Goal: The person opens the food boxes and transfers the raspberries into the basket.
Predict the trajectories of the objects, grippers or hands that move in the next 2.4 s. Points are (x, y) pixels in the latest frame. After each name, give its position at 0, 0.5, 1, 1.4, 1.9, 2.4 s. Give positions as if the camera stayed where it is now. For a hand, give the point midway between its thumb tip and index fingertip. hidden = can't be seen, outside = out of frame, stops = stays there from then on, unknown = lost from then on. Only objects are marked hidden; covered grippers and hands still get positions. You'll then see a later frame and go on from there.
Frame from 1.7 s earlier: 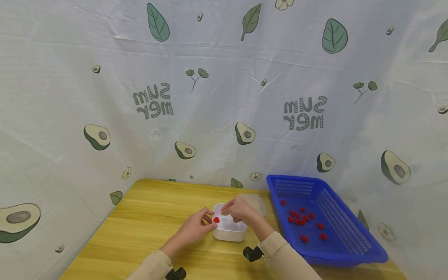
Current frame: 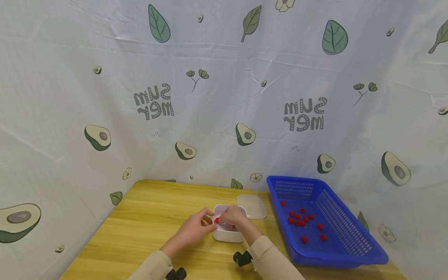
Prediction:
red raspberry: (217, 221) (220, 216) (230, 208) (244, 202) (267, 197) (283, 198)
right hand: (228, 223) (229, 220) (240, 213) (254, 205) (277, 202) (295, 202)

